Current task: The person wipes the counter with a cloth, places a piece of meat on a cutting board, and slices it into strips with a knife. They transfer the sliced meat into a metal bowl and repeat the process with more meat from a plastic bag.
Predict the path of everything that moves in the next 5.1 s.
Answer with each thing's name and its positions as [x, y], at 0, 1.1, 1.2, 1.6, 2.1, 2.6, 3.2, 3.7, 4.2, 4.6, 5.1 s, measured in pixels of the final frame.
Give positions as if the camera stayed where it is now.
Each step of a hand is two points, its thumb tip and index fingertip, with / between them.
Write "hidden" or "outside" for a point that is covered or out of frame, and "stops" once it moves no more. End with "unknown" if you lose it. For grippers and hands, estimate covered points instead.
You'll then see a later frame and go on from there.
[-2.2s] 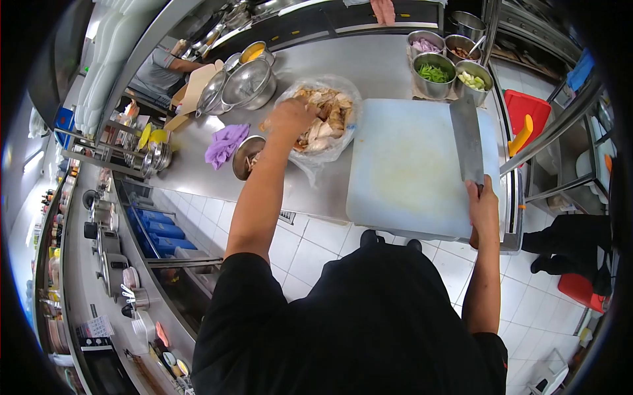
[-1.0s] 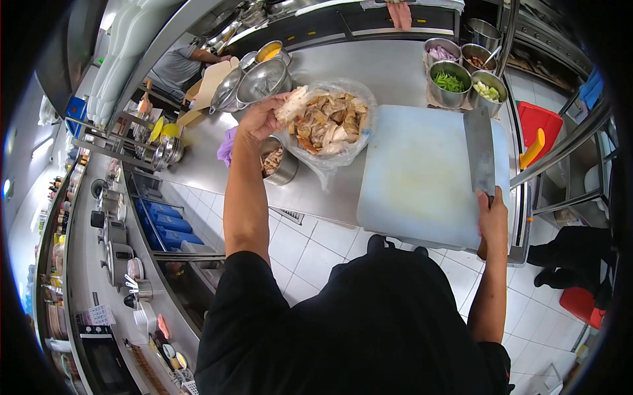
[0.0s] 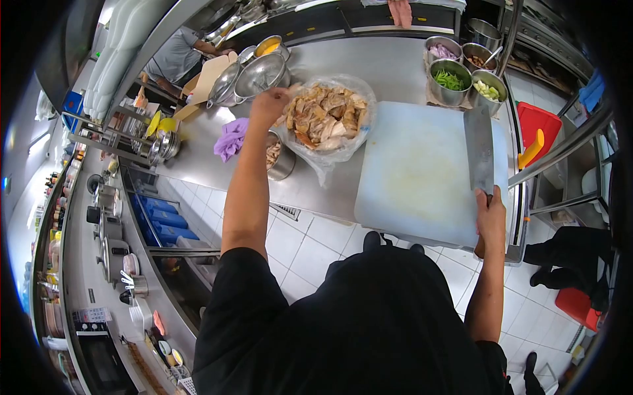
steel cleaver: [480, 151] [479, 152] [479, 152] [480, 152] [479, 153] [473, 155] [427, 141] [423, 149] [422, 149] [425, 156] [422, 155]
pale piece of meat with brown skin: hidden hidden hidden [310, 132] [402, 158] [425, 177] [406, 178] [400, 181] [402, 184] stops
left hand: [288, 97]/[285, 93] [334, 124]/[329, 109] [332, 129]/[327, 117] [305, 122]/[307, 116] [388, 147]/[392, 136] [417, 191]/[423, 180] [416, 191]/[417, 182] [415, 187]/[416, 181] stops
right hand: [480, 191]/[491, 189] [480, 191]/[491, 189] [480, 190]/[490, 189] [480, 190]/[491, 189] [479, 191]/[489, 188] [475, 194]/[483, 189] [443, 194]/[452, 183] [438, 198]/[449, 190] [437, 201]/[449, 194] [439, 204]/[451, 196] [436, 207]/[448, 199]

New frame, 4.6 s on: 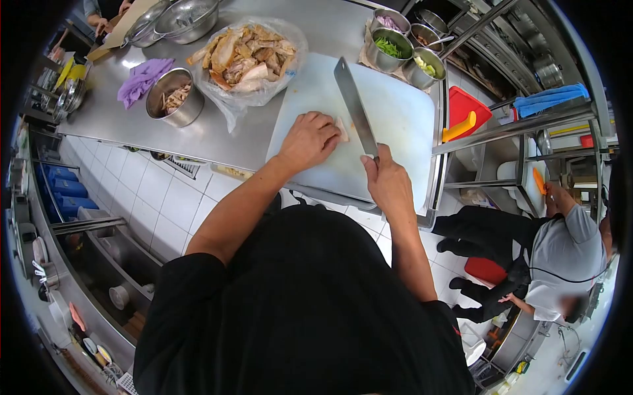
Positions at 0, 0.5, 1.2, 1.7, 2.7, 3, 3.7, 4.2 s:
steel cleaver: [356, 109] [354, 106] [343, 120] [350, 124] [363, 130] stops
pale piece of meat with brown skin: [341, 129] [341, 132] [352, 121] [378, 112] stops
small pale chunk of meat: hidden hidden hidden hidden [262, 74] [254, 65] [232, 47] [236, 46]
left hand: [334, 141]/[336, 136] [332, 140]/[335, 135] [330, 139]/[334, 134] [347, 140]/[354, 134] [253, 75]/[259, 67] [253, 73]/[256, 63] [233, 43]/[231, 33] [248, 87]/[252, 79]
right hand: [366, 158]/[378, 152] [363, 160]/[376, 155] [355, 165]/[366, 159] [368, 179]/[370, 150] [381, 180]/[385, 160] stops

